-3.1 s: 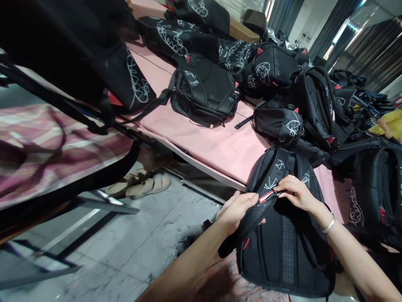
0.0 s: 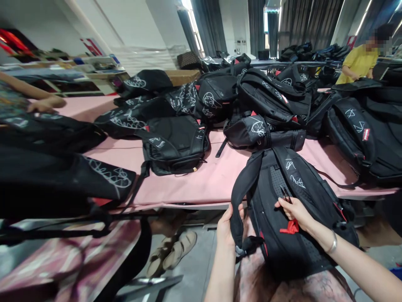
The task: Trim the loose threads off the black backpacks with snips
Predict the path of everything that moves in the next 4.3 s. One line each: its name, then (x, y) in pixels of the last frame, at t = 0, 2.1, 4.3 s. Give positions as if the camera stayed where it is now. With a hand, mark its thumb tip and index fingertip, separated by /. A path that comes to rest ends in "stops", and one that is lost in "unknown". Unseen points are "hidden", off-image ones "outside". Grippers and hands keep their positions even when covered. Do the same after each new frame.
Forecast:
black backpack with white doodles: (292, 211) (286, 211) (292, 203)
thread snips with red ribbon: (286, 197) (297, 208) (343, 182)
right hand: (278, 198)/(277, 206) (296, 203)/(295, 207) (332, 186)/(331, 185)

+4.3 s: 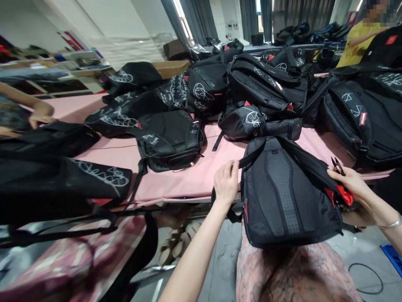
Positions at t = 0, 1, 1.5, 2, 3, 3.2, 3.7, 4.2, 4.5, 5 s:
black backpack with white doodles: (288, 191) (288, 193) (289, 189) (291, 191) (281, 187) (280, 187) (281, 187) (287, 186) (286, 186) (271, 198)
thread snips with red ribbon: (339, 169) (343, 170) (354, 210) (361, 214) (325, 221) (324, 220) (327, 229) (287, 255) (288, 254) (326, 240)
left hand: (235, 174)/(239, 162) (265, 198)/(259, 193) (270, 200)/(264, 193) (282, 221)/(278, 223) (249, 225)/(247, 215) (253, 239)/(250, 230) (257, 228)/(258, 229) (261, 231)/(263, 231) (262, 235)/(264, 233) (231, 243)/(234, 234)
right hand: (327, 173)/(326, 172) (333, 170)/(333, 168) (347, 208)/(351, 207) (352, 210)/(352, 206) (326, 219)/(318, 220) (324, 219)/(317, 219) (327, 227)/(317, 223) (291, 245)/(282, 243) (293, 244)/(282, 245) (321, 244)/(314, 229)

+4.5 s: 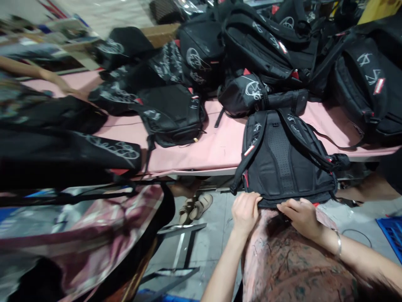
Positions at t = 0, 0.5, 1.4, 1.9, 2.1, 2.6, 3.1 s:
black backpack with white doodles: (286, 159) (270, 169) (265, 167) (271, 167) (271, 165) (268, 165) (278, 164)
thread snips with red ribbon: (283, 215) (318, 205) (303, 204) (319, 198) (341, 189) (345, 198) (350, 213)
left hand: (259, 199)/(262, 198) (231, 204)/(234, 197) (291, 212)/(292, 212) (189, 212)/(193, 214) (208, 207)/(213, 209) (287, 200)/(291, 201) (347, 244)/(345, 231)
right hand: (288, 207)/(278, 208) (313, 208)/(308, 195) (297, 207)/(293, 198) (315, 202)/(310, 197) (326, 186)/(323, 180) (323, 175)/(321, 169) (342, 215)/(334, 210)

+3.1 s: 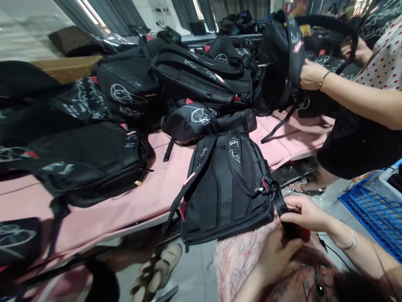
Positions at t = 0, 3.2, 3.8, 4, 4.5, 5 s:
black backpack with white doodles: (227, 186) (231, 199) (241, 174) (240, 171) (235, 169) (225, 181)
thread snips with red ribbon: (290, 210) hidden (238, 99) (243, 105) (217, 157) (226, 125)
left hand: (296, 238)/(296, 226) (77, 143)/(76, 107) (207, 139)/(208, 130) (217, 139)/(215, 137) (202, 137)/(205, 140) (202, 146)/(200, 142)

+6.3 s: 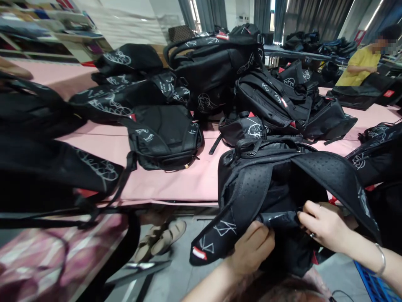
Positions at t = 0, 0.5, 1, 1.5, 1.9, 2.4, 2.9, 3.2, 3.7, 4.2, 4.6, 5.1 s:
thread snips with red ribbon: (306, 229) (300, 220) (293, 210) (287, 200) (286, 200) (285, 199) (284, 199) (302, 238) (299, 255) stops
left hand: (269, 241)/(277, 237) (277, 243)/(282, 239) (276, 242)/(280, 240) (275, 244)/(280, 240) (264, 227)/(277, 214) unknown
right hand: (305, 218)/(305, 226) (288, 208)/(294, 208) (285, 210)/(292, 215) (281, 191)/(289, 204) (287, 197)/(286, 200) (289, 212)/(292, 211) (288, 204)/(289, 201) (293, 219)/(294, 226) (290, 226)/(297, 234) (290, 228)/(295, 233) (292, 221)/(298, 231) (292, 226)/(297, 234)

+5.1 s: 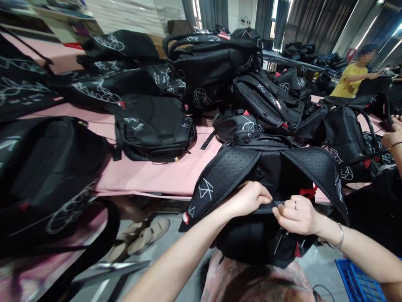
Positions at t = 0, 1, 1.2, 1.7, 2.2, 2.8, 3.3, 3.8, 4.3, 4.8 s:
thread snips with red ribbon: (280, 238) (285, 188) (284, 187) (279, 179) (288, 203) (282, 204) (286, 184) (281, 177) (293, 181) (284, 174)
left hand: (270, 199)/(274, 203) (262, 198)/(265, 203) (262, 196)/(264, 202) (253, 199)/(248, 217) (257, 189)/(260, 194) (269, 181)/(264, 183) (259, 185)/(259, 188) (258, 184)/(257, 185) (276, 175)/(274, 179) (266, 178)/(266, 179)
right hand: (276, 213)/(280, 221) (281, 195)/(284, 193) (281, 195)/(285, 195) (282, 183)/(282, 181) (283, 198)/(285, 200) (284, 196)/(286, 201) (281, 191)/(279, 185) (281, 178)/(285, 181) (292, 185)/(293, 185) (285, 178)/(286, 177)

